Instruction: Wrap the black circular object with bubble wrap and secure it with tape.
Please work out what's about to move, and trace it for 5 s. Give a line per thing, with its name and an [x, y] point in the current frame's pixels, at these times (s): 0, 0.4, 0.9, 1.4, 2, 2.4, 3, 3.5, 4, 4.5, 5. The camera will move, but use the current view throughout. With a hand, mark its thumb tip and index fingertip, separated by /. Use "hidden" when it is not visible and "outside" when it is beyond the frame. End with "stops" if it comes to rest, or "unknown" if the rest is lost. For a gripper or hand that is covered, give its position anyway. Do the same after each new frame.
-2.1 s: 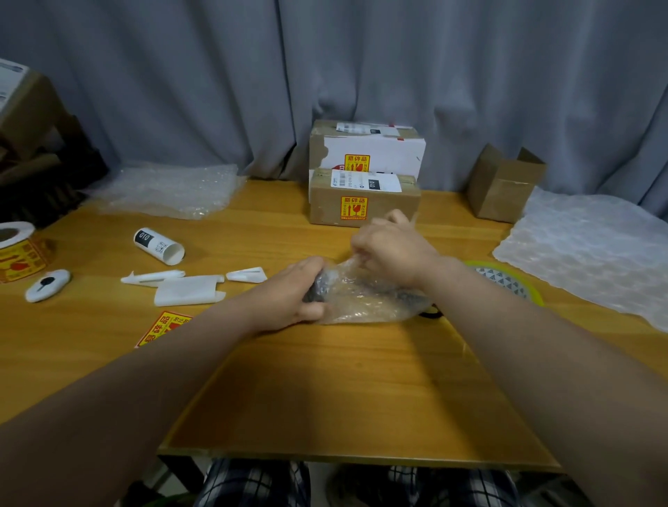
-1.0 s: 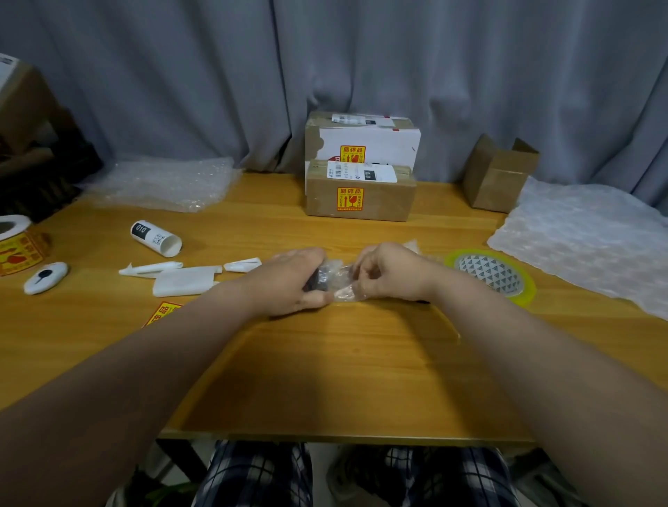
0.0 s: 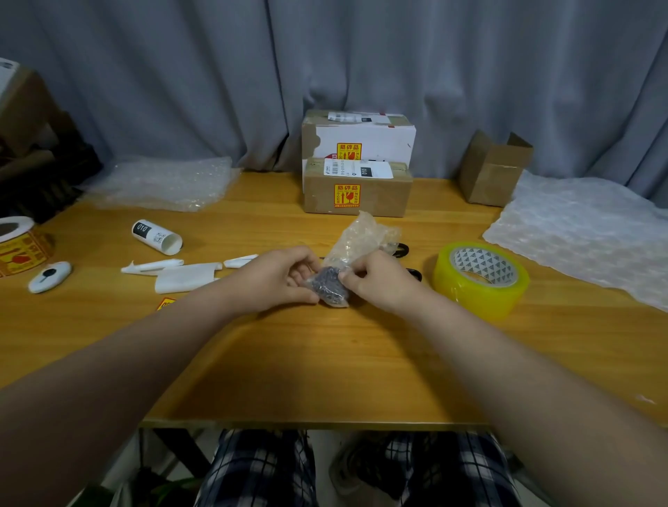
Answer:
black circular object in bubble wrap: [340, 272] [337, 276] [339, 276] [345, 271] [376, 294] [381, 291] [367, 279] [351, 257] [365, 265] [384, 259] [373, 265]
left hand: [320, 300]/[324, 271] [328, 267]/[317, 268] [329, 299]/[339, 276] [347, 252]/[352, 264] [370, 272]/[363, 281] [387, 296]/[369, 280] [357, 266]/[323, 251] [348, 240]/[344, 233] [368, 246]/[361, 249] [388, 274]/[387, 267] [383, 280]/[378, 254]
right hand: [340, 271]/[356, 291] [338, 266]/[346, 290] [339, 272]/[344, 269] [361, 263]/[365, 241] [349, 259]/[351, 256] [368, 251]/[367, 255] [366, 301]/[371, 275] [350, 280]/[351, 254] [353, 282]/[353, 254] [363, 285]/[390, 212] [377, 278]/[374, 245]

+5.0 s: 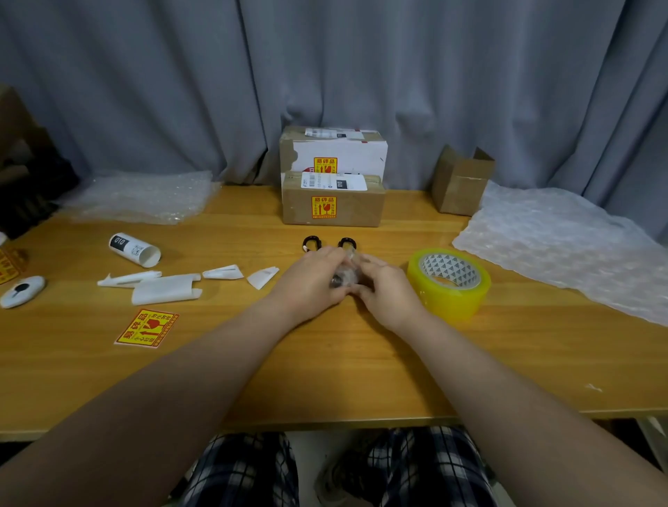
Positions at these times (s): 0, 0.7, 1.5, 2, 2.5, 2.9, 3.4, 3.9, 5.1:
black circular object in bubble wrap: [348, 272] [361, 261] [345, 264] [324, 210] [331, 222] [324, 224] [324, 228] [332, 215] [325, 202]
yellow packing tape roll: [449, 282] [441, 292] [429, 286] [340, 288] [355, 292] [357, 291] [353, 290] [355, 290] [326, 274]
left hand: [356, 286]/[352, 262] [371, 265]/[366, 248] [357, 272]/[350, 251] [326, 231]/[322, 205] [326, 245]/[329, 226] [335, 237]/[334, 213] [327, 213]/[325, 217] [337, 231]/[339, 200] [323, 192]/[323, 194]
right hand: [351, 284]/[349, 253] [397, 280]/[391, 248] [397, 270]/[397, 264] [343, 234]/[332, 217] [351, 230]/[352, 231] [350, 231]/[352, 233] [347, 229]/[344, 232] [353, 226]/[353, 228] [308, 217]/[365, 191]

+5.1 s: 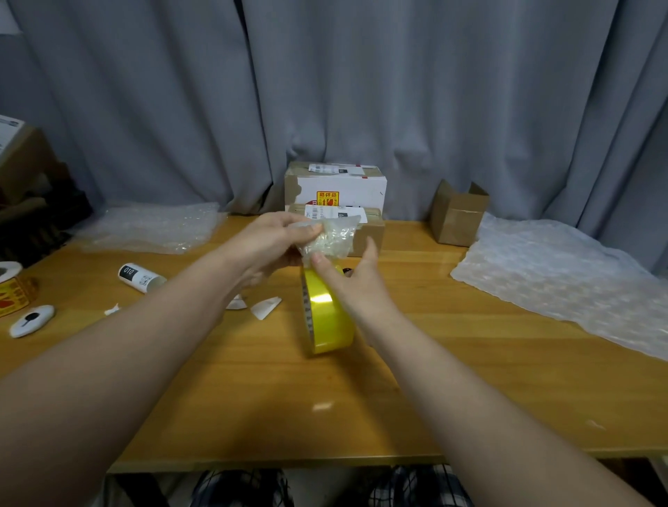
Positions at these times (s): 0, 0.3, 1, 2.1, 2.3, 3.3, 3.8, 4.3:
black circular object in bubble wrap: [328, 237] [316, 250] [320, 245] [325, 246] [335, 243] [305, 277] [282, 277] [312, 281]
yellow packing tape roll: [328, 307] [298, 319] [298, 313] [298, 300] [302, 305] [255, 287] [237, 210] [279, 213]
black-handled scissors: [348, 273] [348, 273] [348, 273] [348, 273] [348, 273] [348, 273] [325, 290] [360, 298]
left hand: [325, 228]/[326, 230] [328, 231]/[316, 235] [333, 256]/[324, 242] [335, 265]/[321, 249] [345, 268]/[337, 252] [302, 262]/[299, 258] [296, 255]/[298, 254] [309, 252]/[318, 258]
right hand: [311, 252]/[365, 226] [309, 247]/[307, 234] [337, 224]/[330, 243] [310, 244]/[318, 249] [317, 248]/[338, 250] [295, 271]/[308, 269] [349, 277]/[327, 260] [389, 301]/[361, 275]

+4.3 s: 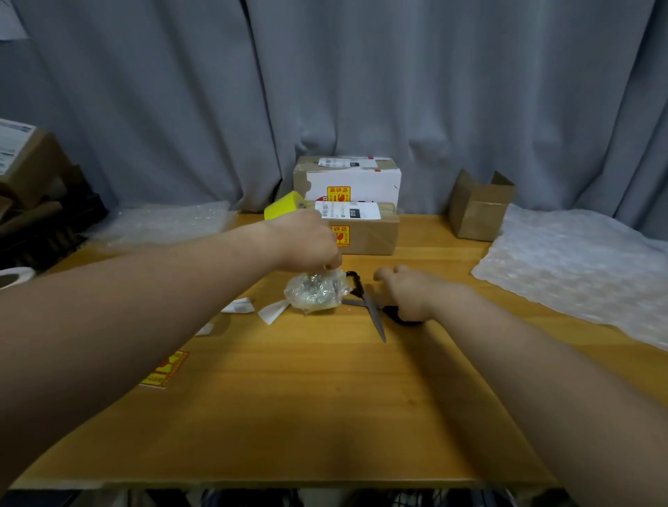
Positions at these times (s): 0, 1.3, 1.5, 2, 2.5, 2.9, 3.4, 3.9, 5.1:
black circular object in bubble wrap: [316, 290] [316, 318] [318, 320] [318, 316] [341, 293] stops
yellow packing tape roll: [285, 212] [279, 293] [275, 295] [280, 220] [290, 219] [286, 214] [287, 207] [308, 211] [320, 246]
black-handled scissors: [371, 304] [396, 301] [396, 301] [396, 301] [373, 303] [388, 312] [378, 291] [369, 290] [388, 287]
left hand: [317, 254]/[327, 259] [313, 296]/[327, 280] [307, 298]/[319, 277] [319, 266]/[324, 265] [318, 263]/[323, 267] [315, 262]/[318, 264] [315, 252]/[318, 258] [337, 254]/[341, 259] [342, 245]/[344, 243]
right hand: [404, 303]/[374, 276] [313, 303]/[319, 296] [318, 299]/[323, 298] [320, 292]/[331, 301] [373, 291]/[371, 273] [399, 326]/[399, 290] [369, 318]/[377, 284] [362, 298]/[368, 287] [390, 302]/[395, 271]

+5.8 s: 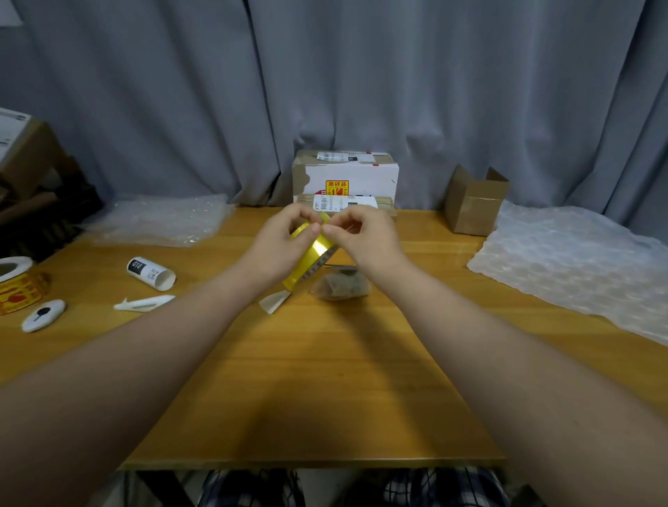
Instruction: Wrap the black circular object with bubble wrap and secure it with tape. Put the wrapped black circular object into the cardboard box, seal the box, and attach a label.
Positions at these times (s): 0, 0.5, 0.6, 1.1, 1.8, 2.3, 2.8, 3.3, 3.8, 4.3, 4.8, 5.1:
black circular object in bubble wrap: [340, 284] [340, 284] [340, 284] [340, 284] [340, 284] [340, 284] [342, 291] [352, 289] [329, 284] [330, 251] [375, 230] [424, 200]
yellow packing tape roll: [310, 253] [300, 244] [297, 246] [297, 244] [267, 221] [252, 250] [261, 251] stops
black-handled scissors: [350, 268] [350, 268] [350, 268] [350, 268] [350, 268] [353, 264] [372, 279] [377, 281] [403, 281] [379, 295] stops
left hand: [320, 224]/[323, 222] [311, 218]/[310, 207] [298, 204]/[301, 206] [283, 186]/[288, 198] [280, 219]/[286, 204] [308, 240]/[311, 233] [345, 292]/[330, 274] [349, 277]/[332, 269] [338, 285]/[326, 276] [334, 241]/[334, 237] [376, 207]/[383, 210] [432, 196]/[437, 181]
right hand: [322, 225]/[326, 225] [315, 204]/[319, 209] [306, 204]/[310, 200] [295, 202]/[290, 193] [316, 190]/[323, 203] [368, 282]/[358, 275] [381, 304]/[374, 282] [371, 298]/[369, 284] [389, 304]/[391, 284] [374, 247]/[379, 257] [377, 214]/[384, 219] [451, 164]/[435, 185]

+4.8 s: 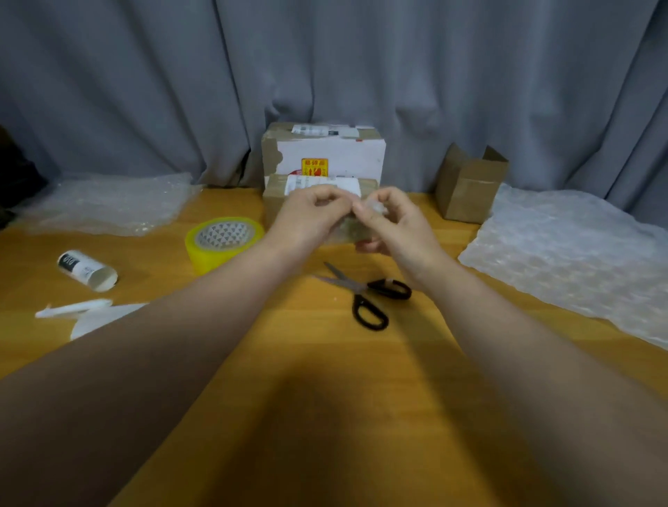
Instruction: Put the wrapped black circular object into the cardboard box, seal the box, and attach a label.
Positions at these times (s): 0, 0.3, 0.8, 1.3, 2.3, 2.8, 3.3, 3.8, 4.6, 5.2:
black circular object in bubble wrap: [353, 221] [418, 177] [403, 152] [358, 85] [288, 279] [273, 272] [300, 290] hidden hidden hidden
small open cardboard box: [470, 184] [470, 184] [451, 186] [393, 153] [304, 265] [301, 260] [309, 263] [309, 261] [339, 220] [339, 220]
clear bubble wrap sheet: [110, 203] [110, 203] [110, 203] [110, 203] [110, 203] [110, 203] [110, 203] [110, 203] [138, 215] [140, 187]
left hand: [352, 194]/[361, 198] [421, 179]/[428, 161] [407, 149]/[404, 135] [361, 109]/[353, 78] [273, 264]/[279, 242] [258, 275]/[248, 254] [299, 275]/[300, 267] [246, 244]/[260, 202] [138, 198]/[131, 181] [53, 117]/[61, 133]
right hand: [353, 203]/[362, 209] [445, 141]/[425, 166] [465, 165]/[466, 165] [439, 164]/[440, 160] [333, 304]/[334, 302] [340, 305]/[345, 301] [333, 330]/[333, 321] [278, 219]/[282, 194] [162, 204]/[175, 200] [150, 156]/[172, 141]

